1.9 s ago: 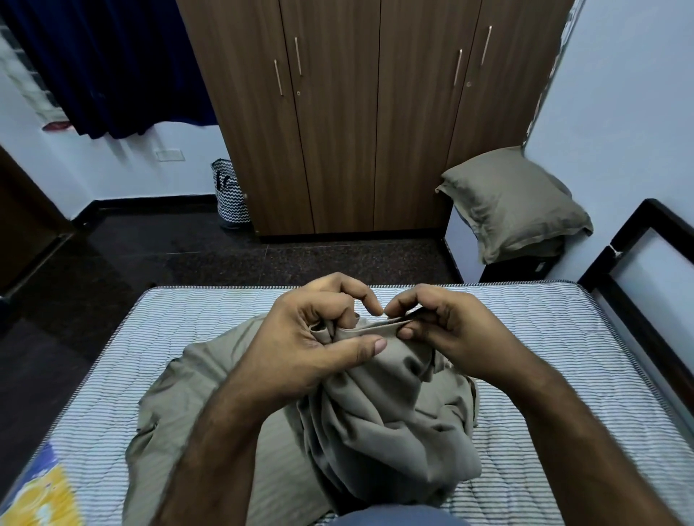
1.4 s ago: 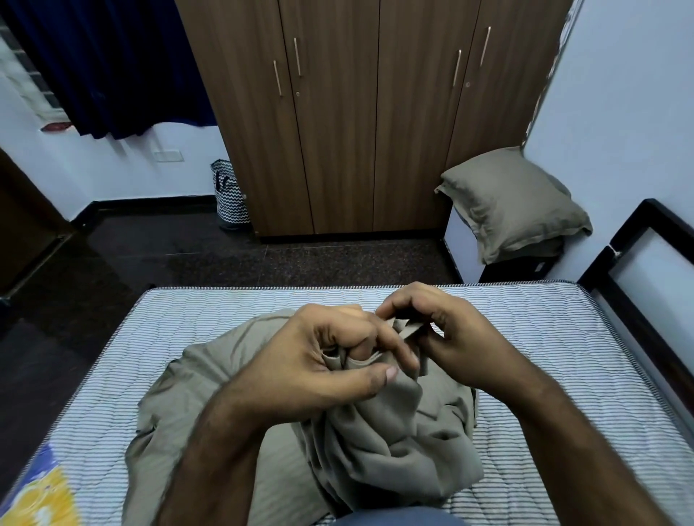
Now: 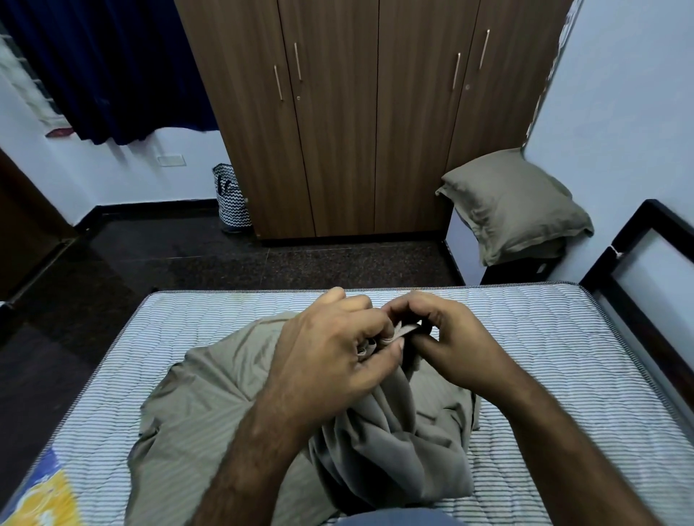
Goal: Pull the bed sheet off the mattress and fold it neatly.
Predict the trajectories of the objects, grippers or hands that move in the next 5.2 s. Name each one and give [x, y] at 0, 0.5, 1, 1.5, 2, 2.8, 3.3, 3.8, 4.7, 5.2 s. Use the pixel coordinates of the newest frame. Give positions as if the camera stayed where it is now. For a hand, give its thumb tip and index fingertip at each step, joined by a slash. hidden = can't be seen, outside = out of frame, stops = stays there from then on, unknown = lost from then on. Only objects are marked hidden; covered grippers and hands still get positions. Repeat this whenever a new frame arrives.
olive-grey striped bed sheet: [342, 434] [341, 422] [338, 410] [337, 389] [341, 384] [336, 388] [337, 387] [333, 384] [337, 385] [344, 387]
left hand: [403, 340]/[382, 344] [342, 307]/[316, 330] [301, 268]/[292, 299] [292, 228]/[291, 267] [292, 210]/[309, 240] [265, 218]/[266, 249] [270, 207]/[264, 242] [263, 217]/[259, 250] [315, 242]/[282, 264] [305, 225]/[291, 254]
right hand: [416, 341]/[382, 318] [442, 325]/[404, 303] [415, 301]/[412, 312] [439, 259]/[430, 269] [407, 292]/[417, 315] [430, 261]/[429, 275] [408, 304]/[405, 307] [437, 297]/[463, 277] [451, 244]/[447, 251] [435, 225]/[403, 256]

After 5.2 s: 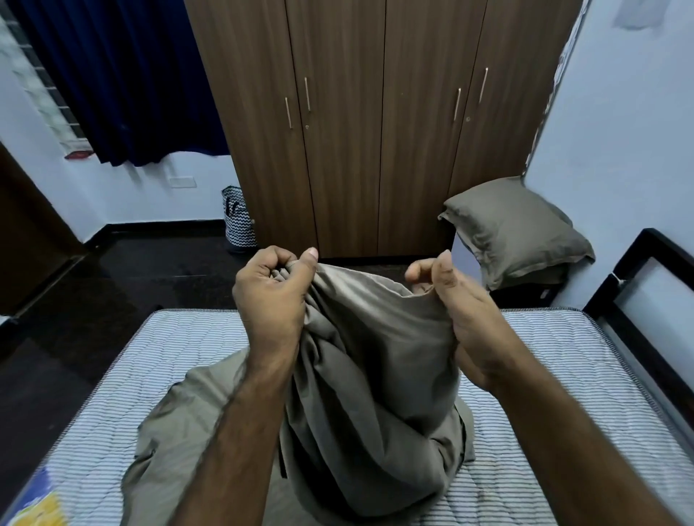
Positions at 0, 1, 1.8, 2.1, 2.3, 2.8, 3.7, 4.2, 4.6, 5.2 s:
olive-grey striped bed sheet: [347, 407] [357, 396] [352, 418] [359, 412] [362, 420] [368, 414] [364, 379] [362, 416] [359, 418] [353, 420]
left hand: [312, 248]/[299, 276] [328, 238]/[316, 271] [349, 242]/[366, 277] [385, 264]/[358, 247] [391, 256]/[367, 239] [399, 285]/[393, 269] [287, 209]/[297, 226] [363, 256]/[376, 257] [355, 275]/[364, 274] [375, 299]/[377, 295]
right hand: [435, 251]/[406, 280] [446, 241]/[436, 258] [359, 284]/[351, 271] [405, 247]/[397, 250] [368, 293]/[367, 248] [402, 280]/[412, 244] [434, 241]/[445, 227] [364, 238]/[372, 228] [378, 282]/[371, 255] [410, 279]/[414, 257]

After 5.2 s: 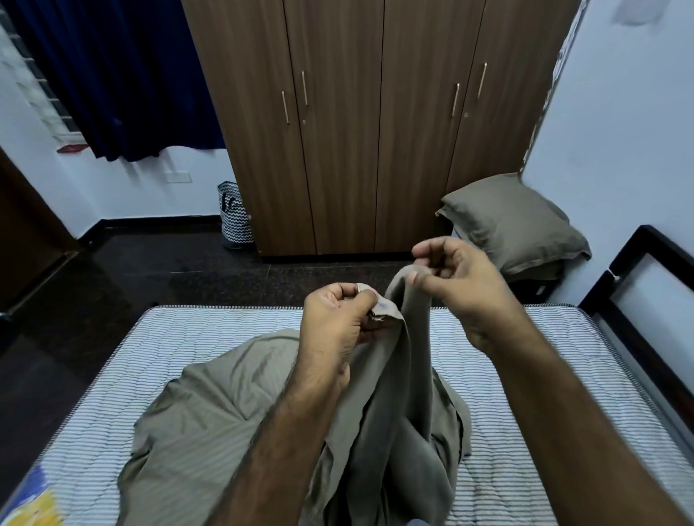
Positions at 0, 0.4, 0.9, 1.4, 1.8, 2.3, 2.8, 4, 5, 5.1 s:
olive-grey striped bed sheet: [352, 418] [352, 429] [351, 426] [346, 433] [345, 436] [349, 432] [333, 388] [477, 121] [452, 205] [450, 207]
left hand: [374, 296]/[376, 292] [375, 298]/[388, 300] [386, 306]/[390, 305] [392, 318]/[404, 322] [385, 322]/[374, 305] [414, 312]/[409, 306] [445, 251]/[450, 219] outside [511, 90]/[477, 105] [485, 81]/[461, 87]
right hand: [409, 275]/[414, 253] [391, 301]/[379, 264] [396, 314]/[395, 302] [412, 319]/[395, 312] [404, 336]/[393, 316] [427, 288]/[432, 283] [446, 175]/[465, 175] outside outside outside

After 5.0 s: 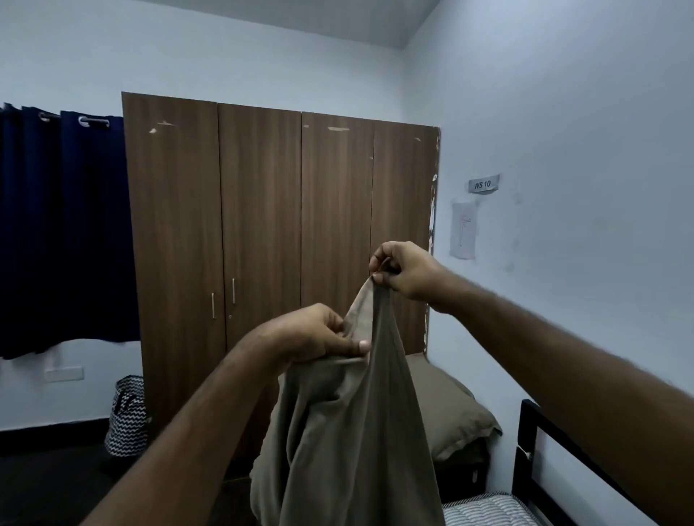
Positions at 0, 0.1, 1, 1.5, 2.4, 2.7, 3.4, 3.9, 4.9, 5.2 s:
olive-grey striped bed sheet: [347, 428] [346, 430] [356, 474] [385, 517] [389, 447] [372, 439] [379, 451] outside outside outside
left hand: [369, 348]/[353, 352] [355, 338]/[342, 337] [349, 318]/[351, 346] [437, 398]/[417, 401] [385, 379]/[382, 391] [335, 375]/[342, 378] [293, 351]/[301, 379] outside [293, 515]/[275, 506] [234, 480]/[230, 448]
right hand: [377, 278]/[372, 273] [378, 281]/[370, 274] [357, 306]/[346, 314] [359, 277]/[356, 276] [411, 226]/[405, 234] [420, 233]/[412, 241] [433, 246]/[429, 254] [451, 316]/[446, 333] [524, 455]/[518, 464] [493, 459]/[493, 476]

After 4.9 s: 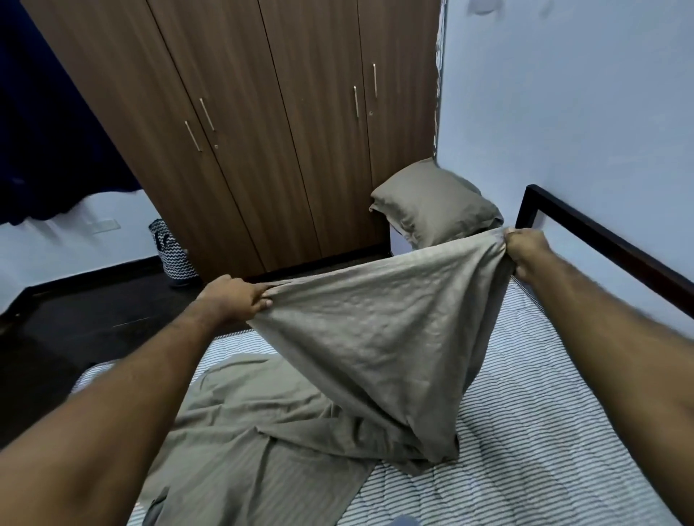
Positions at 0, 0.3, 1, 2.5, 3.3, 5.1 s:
olive-grey striped bed sheet: [369, 374] [331, 382] [297, 384] [282, 424] [300, 412] hidden
left hand: [276, 295]/[263, 291] [222, 277]/[212, 254] [170, 291]/[164, 295] [206, 337]/[200, 361] [271, 403]/[263, 423] unknown
right hand: [503, 229]/[495, 237] [468, 235]/[464, 249] [434, 204]/[432, 213] [426, 286]/[423, 293] [417, 381]/[421, 380] unknown

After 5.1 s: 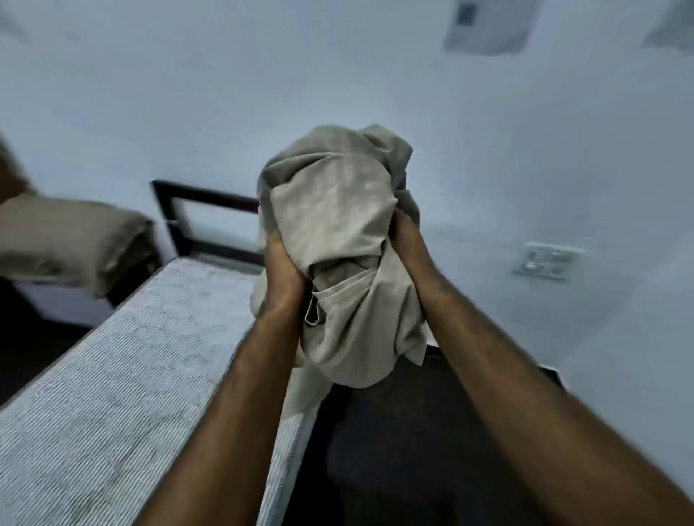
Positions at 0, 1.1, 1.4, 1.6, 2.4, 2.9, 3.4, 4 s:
olive-grey striped bed sheet: [342, 255] outside outside outside outside outside outside outside
left hand: [302, 227]/[314, 231] outside outside outside [589, 90]/[606, 60] [526, 45]/[517, 62] outside outside
right hand: [370, 207]/[384, 217] outside outside outside outside outside outside outside

